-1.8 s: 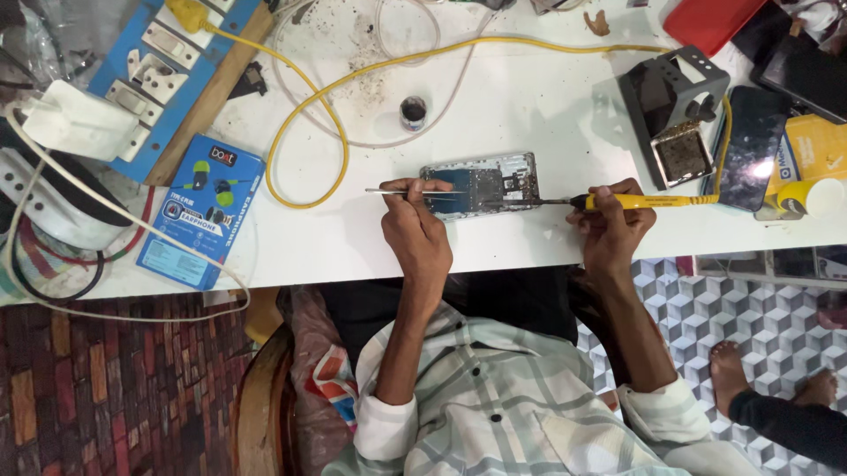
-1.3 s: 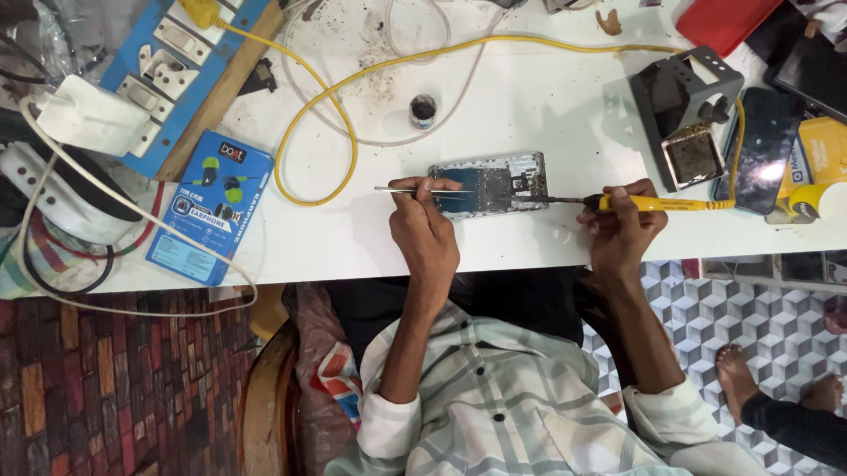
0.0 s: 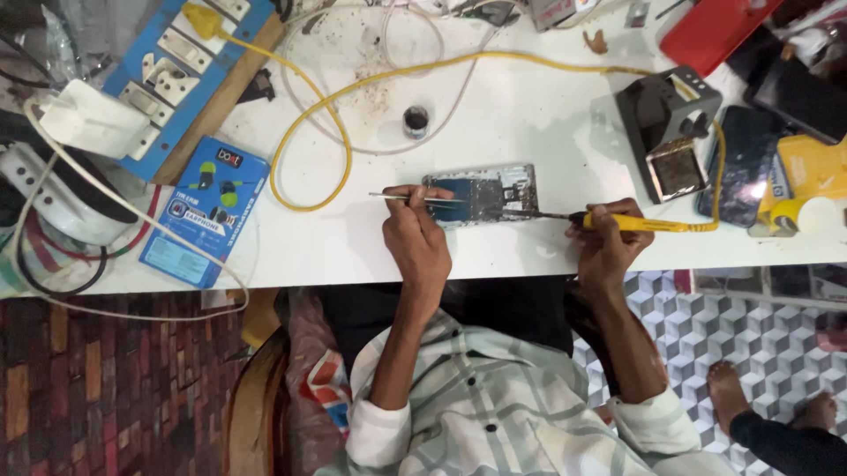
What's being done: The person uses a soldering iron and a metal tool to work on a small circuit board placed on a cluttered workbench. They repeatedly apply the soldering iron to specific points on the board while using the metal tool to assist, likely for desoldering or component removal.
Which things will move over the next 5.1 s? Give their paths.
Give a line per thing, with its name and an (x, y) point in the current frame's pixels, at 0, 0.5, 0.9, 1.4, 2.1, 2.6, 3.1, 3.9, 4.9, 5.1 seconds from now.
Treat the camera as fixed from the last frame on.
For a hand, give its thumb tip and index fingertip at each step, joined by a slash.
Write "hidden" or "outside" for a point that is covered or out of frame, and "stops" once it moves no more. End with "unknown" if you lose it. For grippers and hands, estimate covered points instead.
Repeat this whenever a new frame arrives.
yellow soldering iron: (625, 222) (626, 221) (626, 232) (637, 211) (632, 206) (641, 199) (640, 201) (627, 211) stops
metal tweezers: (413, 197) (412, 197) (411, 196) (449, 174) (452, 178) (449, 184) (450, 193) (448, 188) (442, 190) (440, 189)
left hand: (417, 185)/(425, 188) (415, 187)/(421, 190) (413, 188)/(420, 190) (453, 169)/(459, 172) (459, 178)/(467, 180) (466, 189)/(457, 203) (463, 196)/(466, 209) (462, 188)/(462, 191) stops
right hand: (601, 206)/(599, 213) (601, 208)/(600, 213) (607, 217)/(608, 219) (610, 194)/(607, 202) (607, 189)/(601, 199) (623, 182)/(616, 195) (639, 182)/(614, 200) (609, 190)/(591, 198) (608, 190)/(592, 200) (600, 192)/(587, 201)

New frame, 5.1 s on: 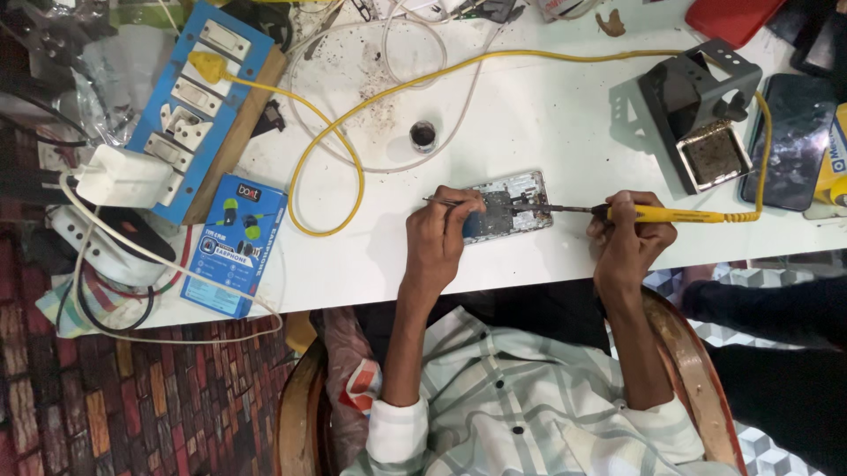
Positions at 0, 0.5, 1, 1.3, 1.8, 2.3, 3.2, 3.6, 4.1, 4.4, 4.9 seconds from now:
left hand: (465, 201)/(468, 200) (463, 202)/(470, 210) (474, 199)/(477, 214) (472, 204)/(478, 211) (483, 202)/(492, 195) (475, 199)/(486, 208) (473, 204)/(470, 215) (469, 206)/(480, 206) (472, 204)/(479, 211) (476, 200)/(481, 208) (479, 204)/(485, 211)

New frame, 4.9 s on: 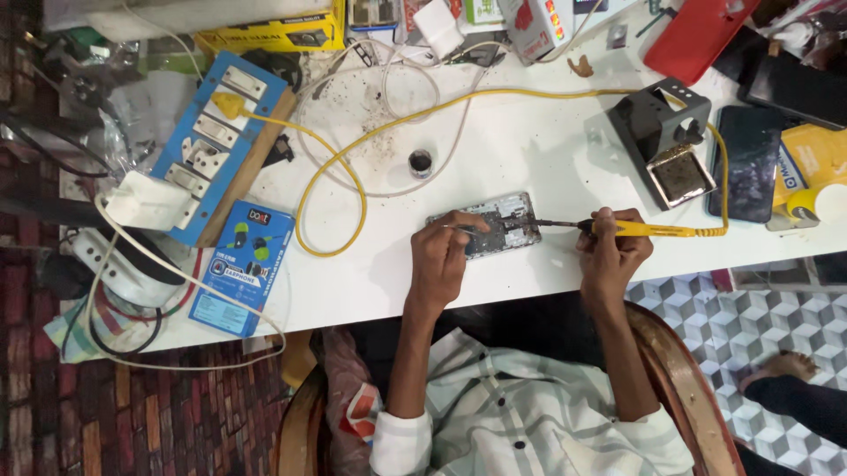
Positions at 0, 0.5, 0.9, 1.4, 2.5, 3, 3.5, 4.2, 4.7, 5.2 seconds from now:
metal tweezers: (454, 229) (459, 224) (459, 224) (464, 236) (470, 237) (451, 231) stops
left hand: (468, 225)/(474, 233) (473, 224)/(483, 228) (467, 221)/(474, 227) (470, 228)/(485, 228) (476, 234)/(482, 237) (467, 225)/(457, 246) (463, 223)/(457, 242) (464, 224)/(464, 236) (463, 227)/(456, 245) (464, 230)/(463, 242)

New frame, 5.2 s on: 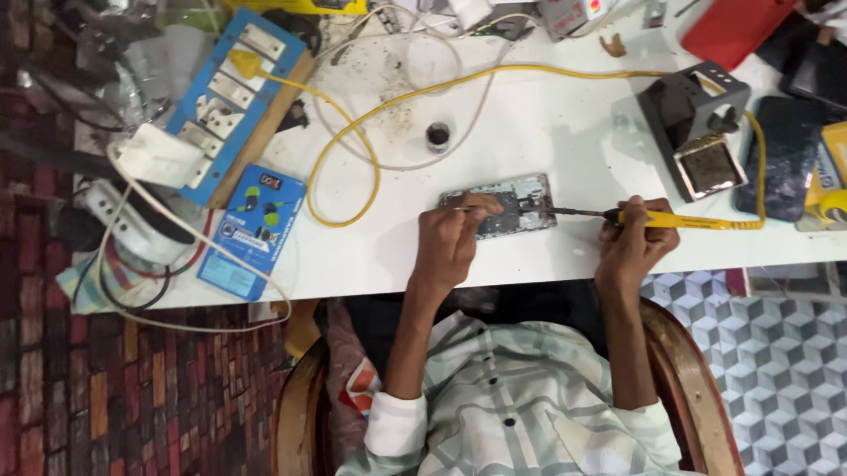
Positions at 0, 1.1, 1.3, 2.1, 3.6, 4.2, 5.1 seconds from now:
left hand: (482, 205)/(480, 218) (481, 199)/(484, 211) (482, 207)/(491, 211) (477, 199)/(473, 178) (483, 206)/(486, 209) (479, 204)/(481, 213) (475, 204)/(477, 213)

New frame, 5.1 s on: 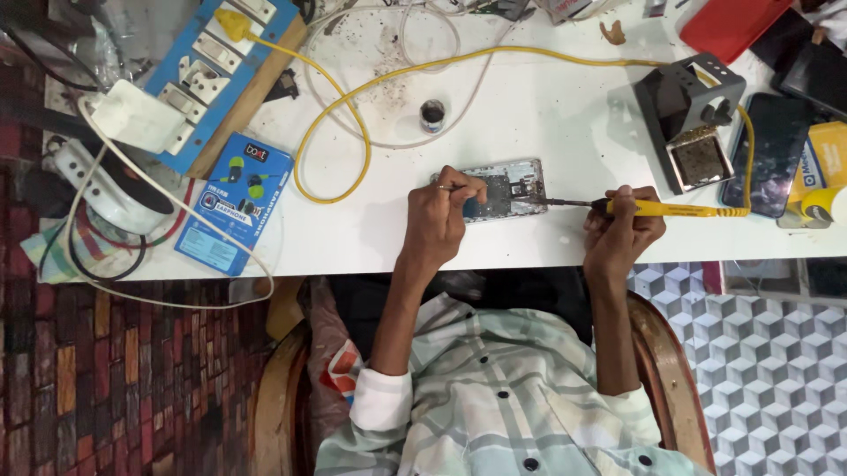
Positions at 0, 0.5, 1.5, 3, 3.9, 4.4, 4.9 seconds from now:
yellow soldering iron: (648, 208) (643, 202) (643, 204) (667, 215) (638, 205) stops
right hand: (628, 186)/(615, 203) (625, 182)/(612, 199) (622, 184)/(612, 203) (653, 193)/(643, 204) (621, 181)/(606, 192) (622, 183)/(608, 192) (625, 182)/(615, 201)

